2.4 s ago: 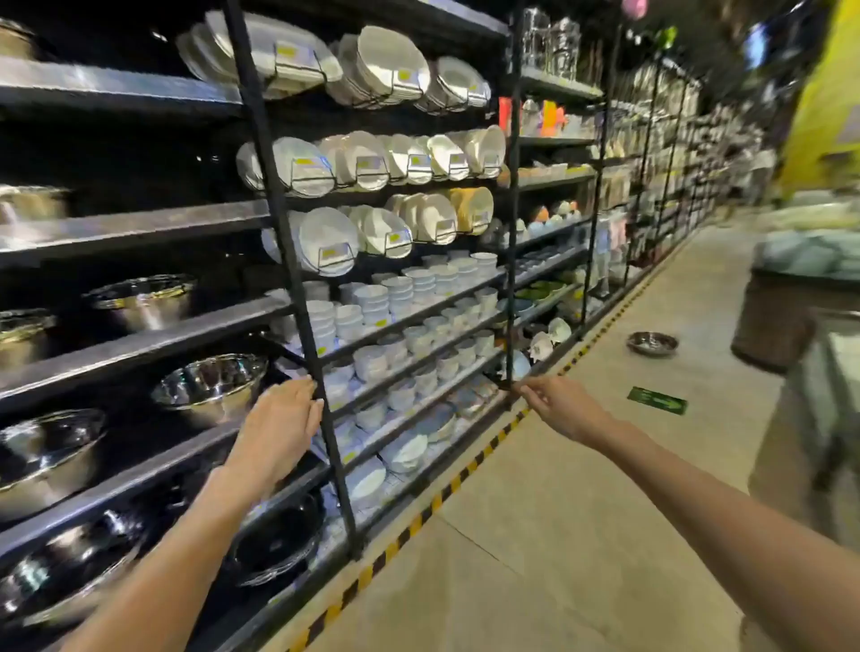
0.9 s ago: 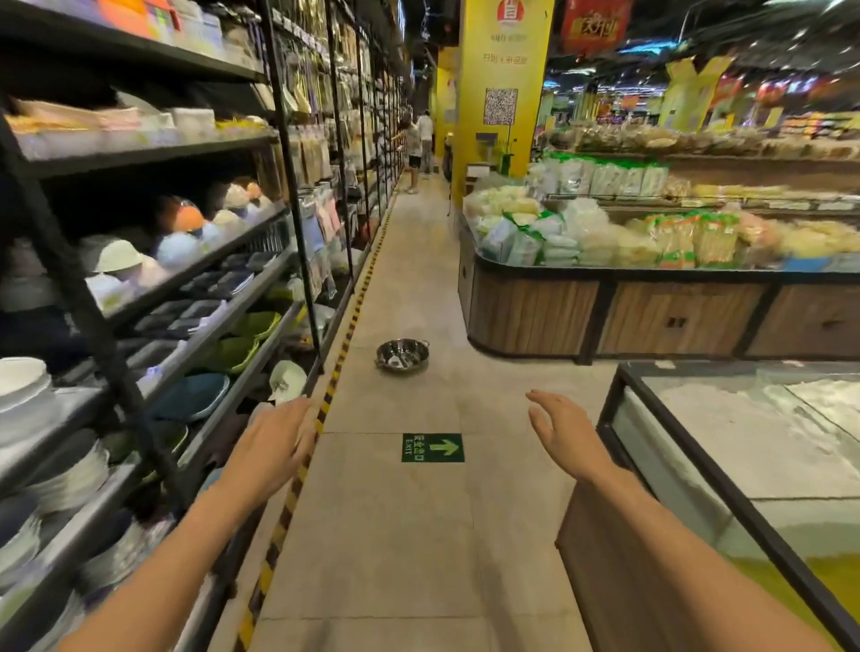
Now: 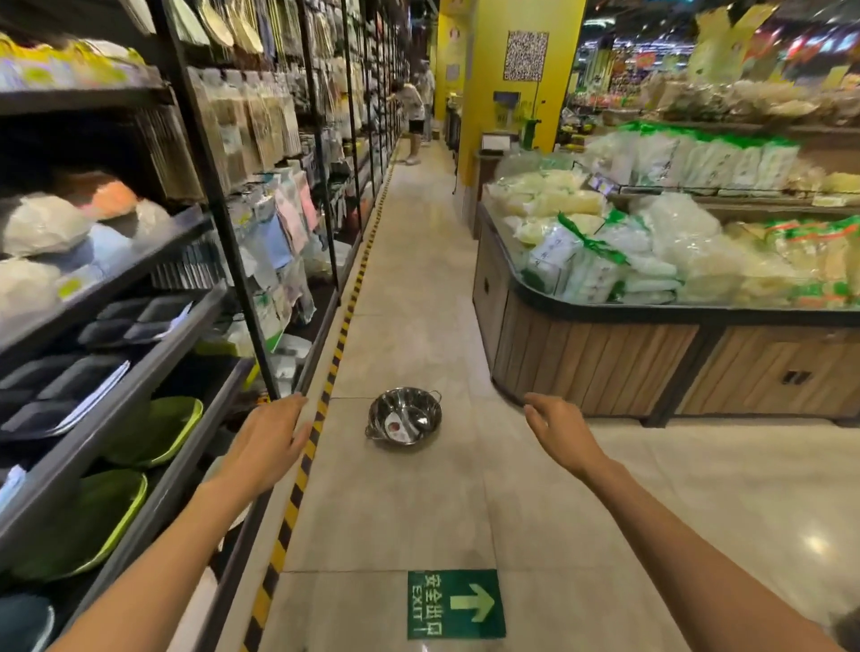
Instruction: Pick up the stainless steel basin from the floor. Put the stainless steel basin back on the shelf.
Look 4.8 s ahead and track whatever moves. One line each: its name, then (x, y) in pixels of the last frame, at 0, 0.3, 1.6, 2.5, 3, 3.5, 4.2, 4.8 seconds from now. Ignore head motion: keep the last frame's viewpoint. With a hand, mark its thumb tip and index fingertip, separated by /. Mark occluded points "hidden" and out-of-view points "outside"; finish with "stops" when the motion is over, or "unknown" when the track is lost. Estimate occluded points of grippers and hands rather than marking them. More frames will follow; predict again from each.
stainless steel divided basin with two handles: (404, 417) (404, 417) (402, 421) (403, 413) (403, 330) (379, 284) (290, 358) outside
left hand: (310, 421)/(304, 395) (334, 332)/(333, 327) (374, 415)/(367, 408) (378, 407)/(375, 398) (367, 328)/(361, 314) (337, 293)/(325, 278) (294, 397)/(241, 402) outside
right hand: (529, 408)/(524, 401) (492, 331)/(489, 335) (432, 412)/(436, 410) (429, 411)/(435, 399) (439, 325)/(443, 311) (417, 266)/(417, 251) (314, 308)/(285, 295) (260, 545)/(180, 580)

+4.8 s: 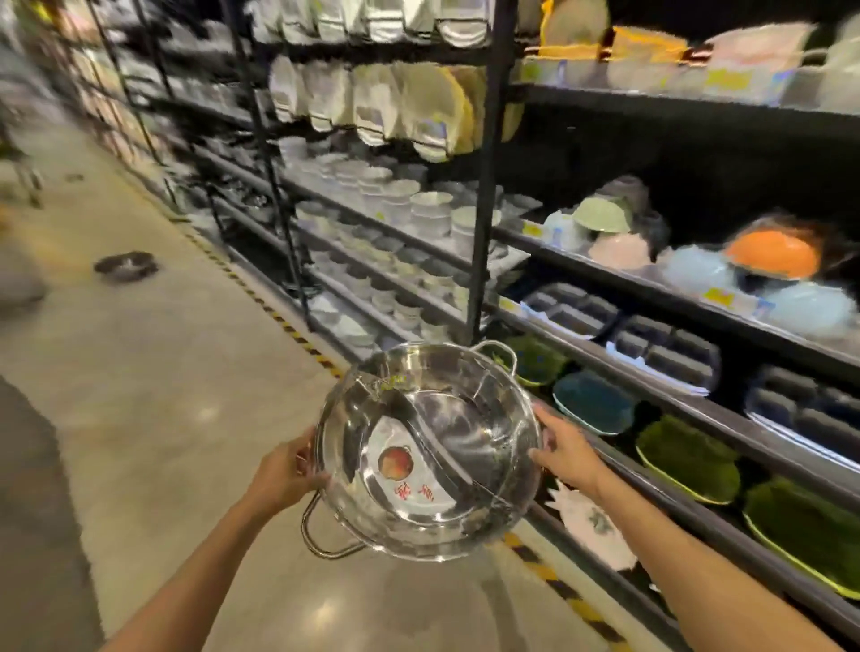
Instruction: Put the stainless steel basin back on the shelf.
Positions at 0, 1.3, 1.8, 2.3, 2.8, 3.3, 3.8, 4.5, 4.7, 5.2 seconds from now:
stainless steel divided basin with two handles: (429, 450) (158, 266) (103, 216) (101, 183) (107, 169) (143, 159) (173, 167) (203, 212) (216, 233) (241, 252)
left hand: (331, 483)/(328, 428) (108, 310)/(80, 286) (51, 261)/(27, 234) (64, 213)/(51, 194) (77, 188)/(72, 178) (125, 171)/(136, 159) (166, 175)/(182, 169) (197, 218)/(213, 214) (212, 237)/(225, 232) (238, 254)/(249, 245)
right hand: (525, 454)/(524, 402) (236, 274)/(226, 251) (180, 229)/(174, 209) (165, 200)/(159, 185) (166, 191)/(171, 180) (183, 186)/(199, 179) (193, 191)/(213, 187) (210, 236)/(225, 228) (228, 253)/(241, 248) (256, 270)/(268, 264)

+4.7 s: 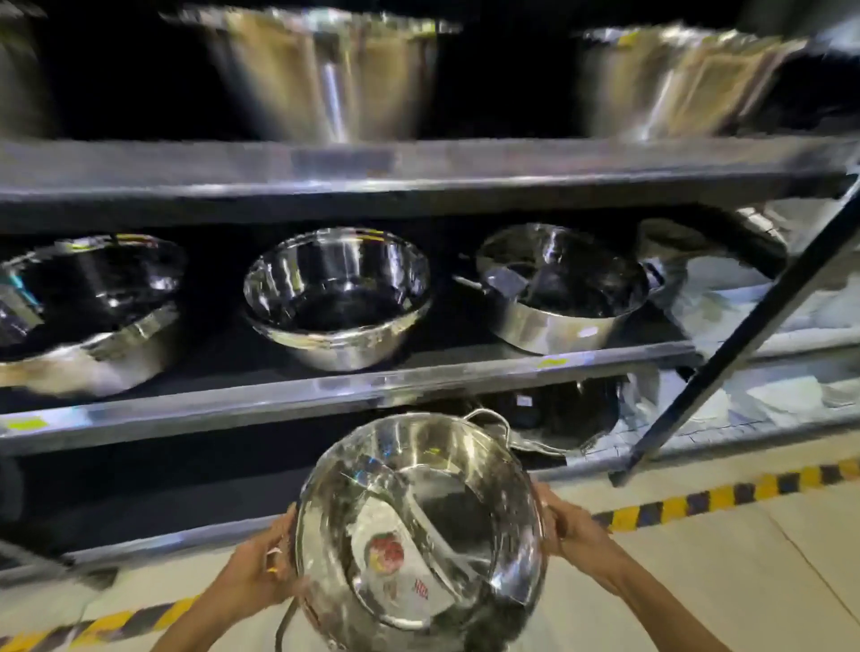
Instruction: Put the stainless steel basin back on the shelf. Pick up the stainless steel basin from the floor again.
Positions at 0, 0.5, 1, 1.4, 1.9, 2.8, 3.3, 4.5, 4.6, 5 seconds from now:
stainless steel divided basin with two handles: (421, 538) (394, 503) (372, 448) (373, 432) (375, 427) (305, 445) stops
left hand: (312, 582)/(308, 505) (317, 524)/(301, 467) (301, 453)/(292, 418) (313, 437)/(304, 409) (316, 433)/(306, 408) (175, 503)/(169, 489) unknown
right hand: (534, 544)/(526, 482) (482, 498)/(483, 450) (444, 444)/(448, 439) (438, 432)/(438, 404) (438, 426)/(447, 399) (307, 457)/(309, 453) outside unknown

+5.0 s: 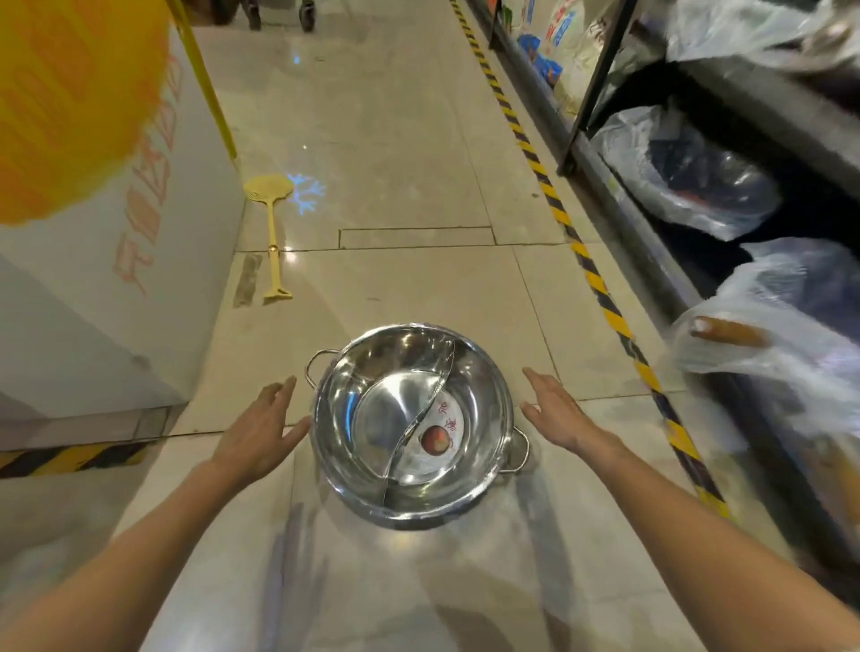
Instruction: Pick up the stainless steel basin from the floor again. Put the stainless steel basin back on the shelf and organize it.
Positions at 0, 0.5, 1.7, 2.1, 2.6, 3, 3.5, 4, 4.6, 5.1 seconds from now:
stainless steel divided basin with two handles: (411, 423) (410, 427) outside hidden hidden outside outside outside outside outside
left hand: (312, 416)/(290, 374) (336, 436)/(322, 393) (802, 365)/outside unknown
right hand: (523, 403)/(525, 367) (495, 408)/(493, 377) unknown

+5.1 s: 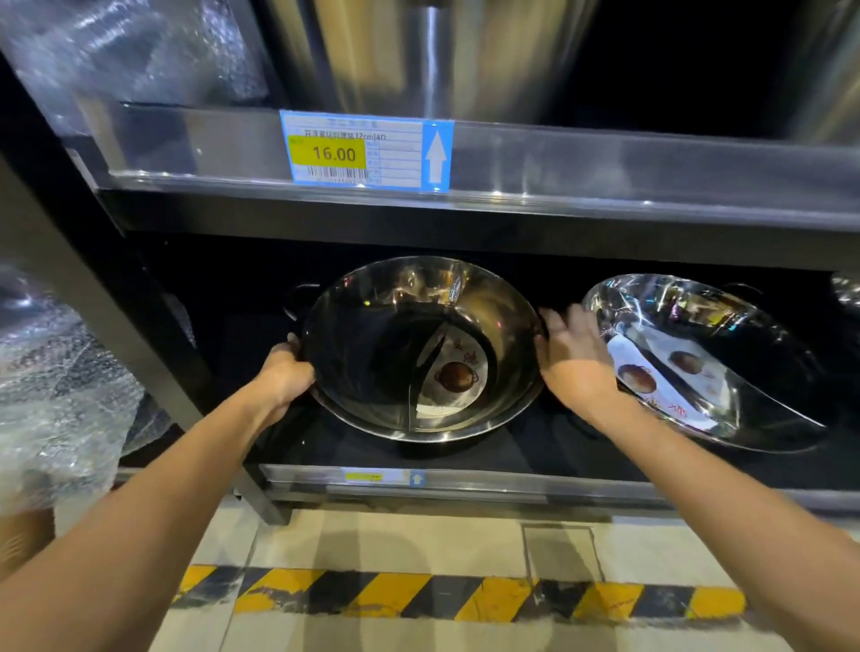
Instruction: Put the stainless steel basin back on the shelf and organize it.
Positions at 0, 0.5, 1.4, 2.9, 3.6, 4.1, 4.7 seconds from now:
left hand: (322, 372)/(303, 345) (332, 392)/(333, 363) (327, 385)/(303, 338) (749, 441)/(673, 398) (684, 401)/(647, 396) (683, 403)/(639, 375) (670, 409)/(632, 373)
right hand: (541, 336)/(549, 311) (530, 388)/(543, 373) (510, 391)/(550, 338) (825, 429)/(833, 413) (808, 438)/(818, 423) (816, 433)/(820, 413) (828, 429)/(841, 403)

